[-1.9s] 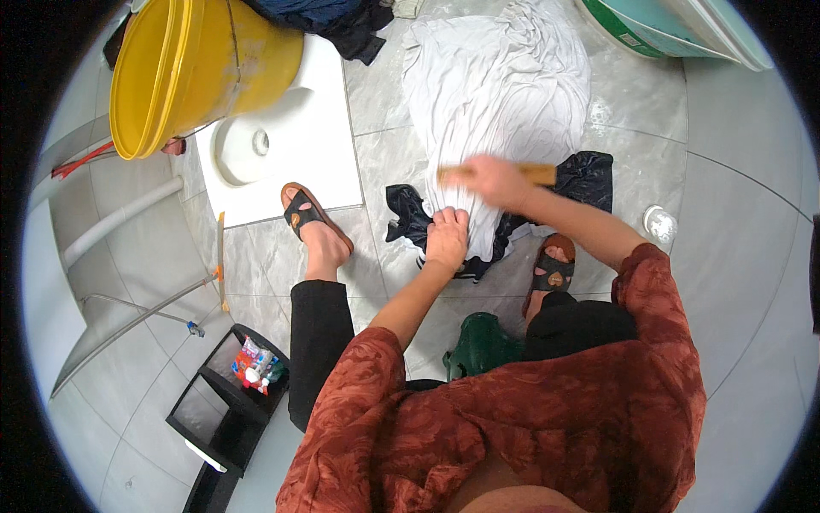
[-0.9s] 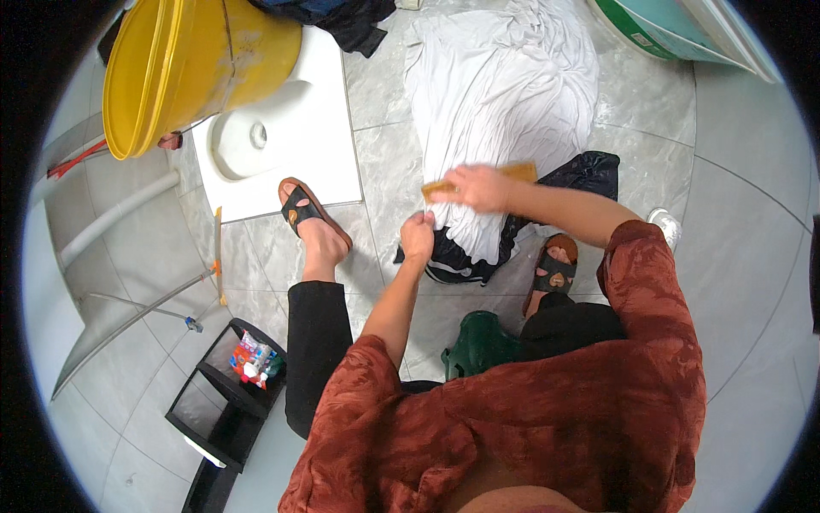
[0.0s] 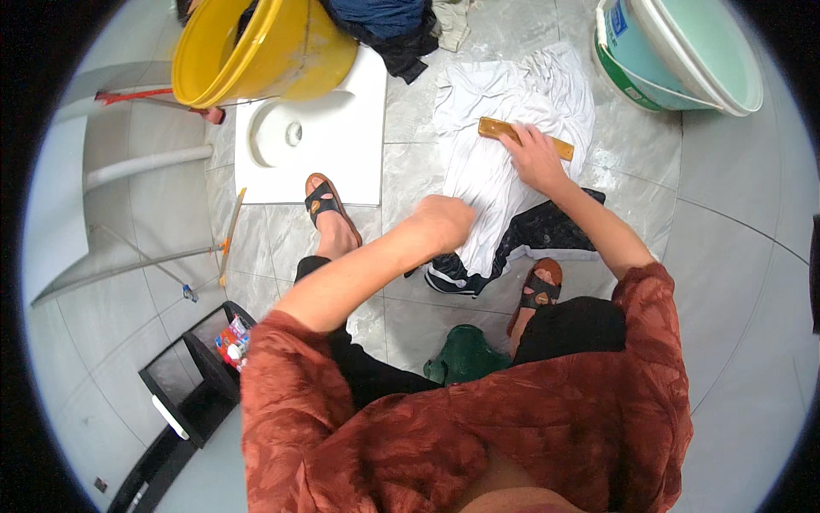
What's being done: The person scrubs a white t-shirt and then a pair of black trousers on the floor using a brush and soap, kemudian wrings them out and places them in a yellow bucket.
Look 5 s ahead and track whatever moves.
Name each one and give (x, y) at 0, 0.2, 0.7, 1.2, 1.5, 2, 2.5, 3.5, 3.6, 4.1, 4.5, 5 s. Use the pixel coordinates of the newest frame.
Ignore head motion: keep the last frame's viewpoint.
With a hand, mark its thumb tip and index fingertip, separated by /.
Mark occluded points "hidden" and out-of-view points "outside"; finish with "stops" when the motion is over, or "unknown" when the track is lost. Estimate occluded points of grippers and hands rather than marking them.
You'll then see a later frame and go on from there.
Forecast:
wooden scrub brush: (525, 139) (531, 139) (531, 139) (531, 139) (531, 139) (531, 139) (531, 139) (523, 137) (523, 136) (466, 179) (536, 117) (531, 122)
white t-shirt with black sleeves: (502, 167) (502, 167) (502, 167) (502, 167) (502, 167) (502, 167) (502, 167) (502, 167) (504, 168) (504, 155) (485, 171) (500, 179)
left hand: (456, 235)/(449, 232) (523, 329)/(525, 320) outside outside (468, 462)/(462, 439) (441, 366)/(424, 325) (388, 289)/(379, 265) (454, 176)/(436, 165) (458, 171)/(437, 161) (434, 185)/(433, 189) (416, 221)/(414, 222) (426, 222)/(423, 222)
right hand: (517, 157)/(505, 135) (562, 184)/(556, 169) (596, 242)/(590, 221) (532, 288)/(532, 263) (482, 319)/(480, 302) (482, 339)/(482, 318) (482, 327)/(483, 309) (534, 173)/(536, 144) (531, 165)/(532, 135) (449, 172)/(458, 162) (509, 109)/(504, 91) (523, 128)/(516, 105)

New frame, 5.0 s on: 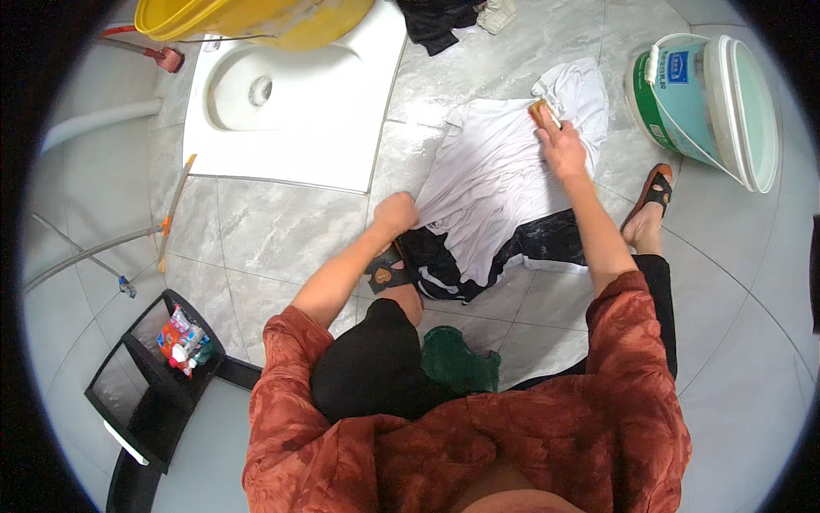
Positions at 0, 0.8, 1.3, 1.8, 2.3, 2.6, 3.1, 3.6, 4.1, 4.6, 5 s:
wooden scrub brush: (553, 132) (466, 184) (452, 174) (441, 177) (456, 202) (586, 141) (510, 150) (478, 178) (484, 177) (482, 197) (574, 123)
white t-shirt with black sleeves: (500, 180) (510, 162) (498, 153) (493, 158) (503, 165) (497, 170) (488, 178) (494, 149) (494, 146) (495, 150) (497, 162)
left hand: (411, 214)/(406, 213) (401, 197)/(392, 197) (391, 205)/(383, 204) (391, 207)/(382, 206) (392, 205)/(386, 205) (385, 146)/(381, 149) (457, 205)/(466, 193) (444, 213)/(450, 207) (429, 233)/(440, 225) (431, 230)/(437, 222) (448, 218)/(451, 208)
right hand: (540, 134)/(540, 109) (435, 190)/(420, 171) (431, 175)/(411, 157) (429, 161)/(426, 135) (438, 213)/(414, 188) (575, 141)/(579, 116) (497, 157)/(487, 131) (454, 172)/(436, 153) (462, 167)/(458, 152) (470, 187)/(452, 172) (560, 126)/(563, 99)

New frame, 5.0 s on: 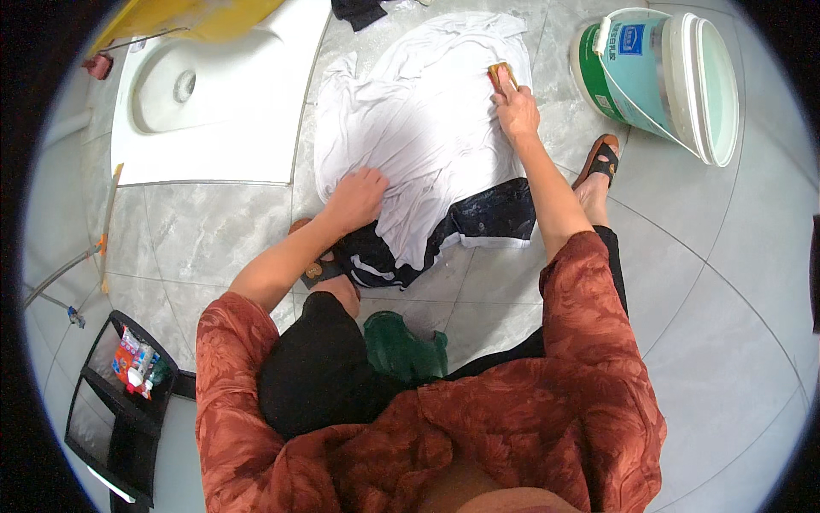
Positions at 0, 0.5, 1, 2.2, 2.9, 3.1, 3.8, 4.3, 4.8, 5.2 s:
wooden scrub brush: (510, 94) (442, 175) (481, 143) (430, 204) (521, 126) (505, 112) (519, 97) (538, 168) stops
white t-shirt with black sleeves: (425, 139) (412, 133) (407, 138) (392, 150) (390, 152) (401, 158) (390, 178) (391, 168) (431, 103) (403, 113)
left hand: (376, 202)/(379, 191) (349, 186)/(354, 182) (390, 199)/(395, 196) (366, 231)/(372, 227) (379, 240)/(392, 224) (389, 132)/(394, 102) (357, 197)/(356, 186) (360, 207)/(371, 182) (442, 160)/(452, 146) (393, 145)/(376, 87)
right hand: (495, 97)/(499, 70) (423, 174)/(392, 161) (473, 152)/(477, 123) (412, 208)/(393, 198) (498, 117)/(496, 91) (494, 118)/(499, 91) (511, 107)/(517, 80) (393, 243)/(402, 205) (444, 131)/(452, 109) (418, 86)/(443, 58)

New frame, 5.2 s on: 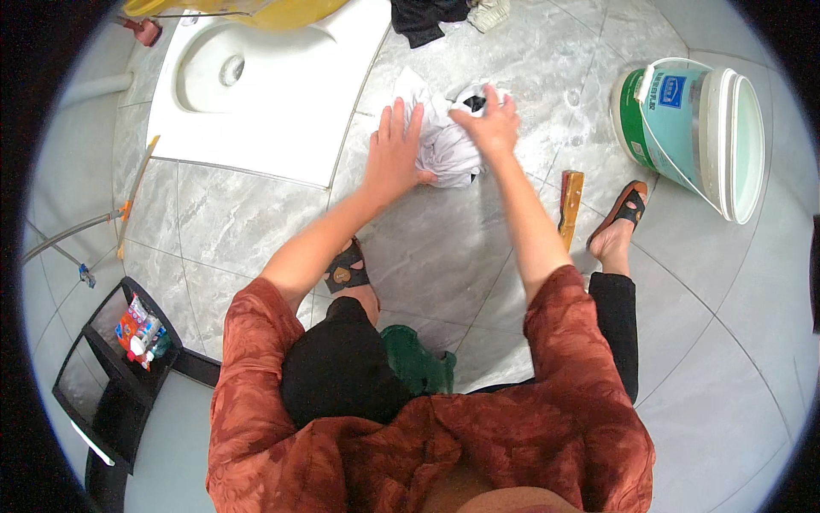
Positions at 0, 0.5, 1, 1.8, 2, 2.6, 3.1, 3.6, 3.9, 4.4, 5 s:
white t-shirt with black sleeves: (446, 137) (436, 132) (423, 143) (403, 183) (432, 118) (415, 134) (409, 145) (443, 102) (433, 177) (435, 175) (536, 1)
left hand: (432, 167)/(424, 109) (425, 122)/(433, 104) (407, 163)/(426, 130) (401, 182)/(408, 139) (415, 110)/(418, 84) (394, 114)/(400, 99) (387, 177)/(398, 150) (441, 125)/(446, 117) (407, 211)/(426, 180) (421, 172)/(431, 141) outside
right hand: (462, 112)/(489, 87) (445, 106)/(452, 116) (410, 167)/(426, 153) (402, 164)/(421, 153) (440, 61)/(442, 69) (423, 89)/(432, 91) (402, 177)/(416, 163) (450, 59)/(451, 61) (437, 185)/(452, 174) (464, 148)/(453, 146) (613, 41)/(582, 23)

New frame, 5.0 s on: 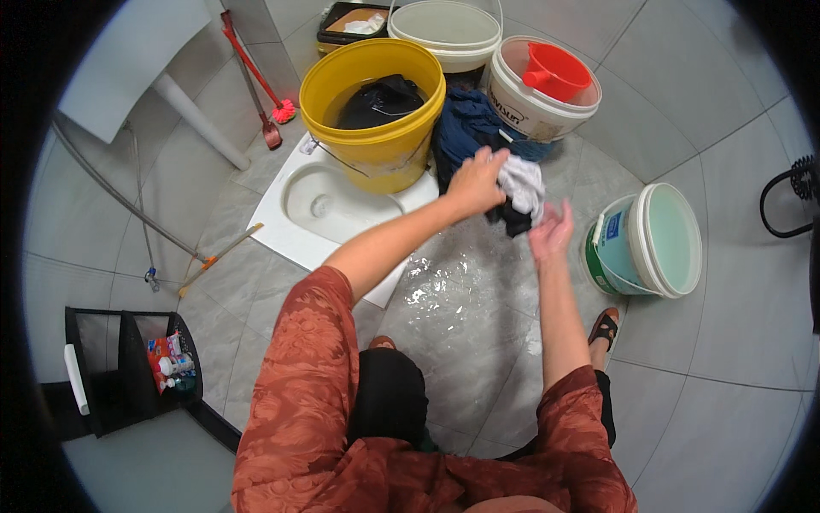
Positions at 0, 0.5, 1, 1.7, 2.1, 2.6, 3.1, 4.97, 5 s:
black trousers: (381, 103) (388, 104) (389, 106) (363, 77) (362, 120) (406, 175) (414, 190) (493, 210) (497, 210)
left hand: (502, 193)/(505, 157) (385, 91)/(371, 92) (394, 114)/(389, 113) outside (482, 85)/(471, 67) (477, 283)/(471, 260) (494, 293)/(492, 278) (559, 299)/(555, 290) (564, 305)/(562, 293)
right hand: (557, 206)/(542, 200) (466, 341)/(460, 342) (458, 345)/(453, 344) (449, 328)/(444, 330) (473, 180)/(482, 157) (446, 181)/(452, 183) (389, 148)/(403, 145) (471, 369)/(476, 353) (471, 369)/(477, 353)

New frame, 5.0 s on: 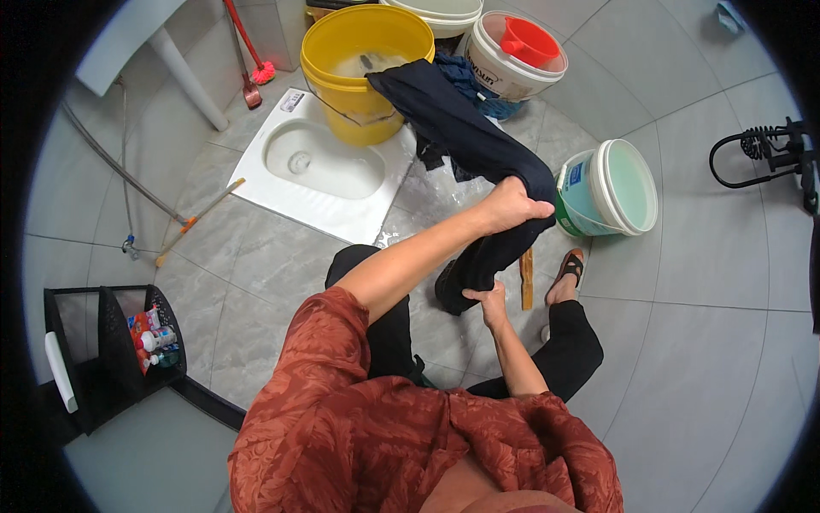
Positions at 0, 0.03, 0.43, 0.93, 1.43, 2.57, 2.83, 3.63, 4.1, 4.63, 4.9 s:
black trousers: (484, 147) (487, 148) (503, 160) (506, 173) (515, 226) (498, 228) (500, 226) (476, 235) (484, 229) (529, 224) (525, 223)
left hand: (548, 211)/(544, 205) (553, 215)/(549, 208) (563, 218)/(559, 212) (580, 247)/(560, 241) (578, 255)/(570, 247) (484, 225)/(496, 195) (504, 201)/(500, 198) (509, 198)/(508, 193) (462, 187)/(468, 177) (443, 174)/(444, 178) (458, 128)/(461, 128)
right hand: (464, 294)/(468, 279) (464, 294)/(468, 279) (473, 292)/(476, 280) (473, 298)/(476, 283) (475, 300)/(478, 286) (533, 207)/(521, 199) (527, 207)/(533, 190) (486, 232)/(494, 220) (520, 220)/(515, 219) (609, 211)/(604, 201) (630, 220)/(626, 209)

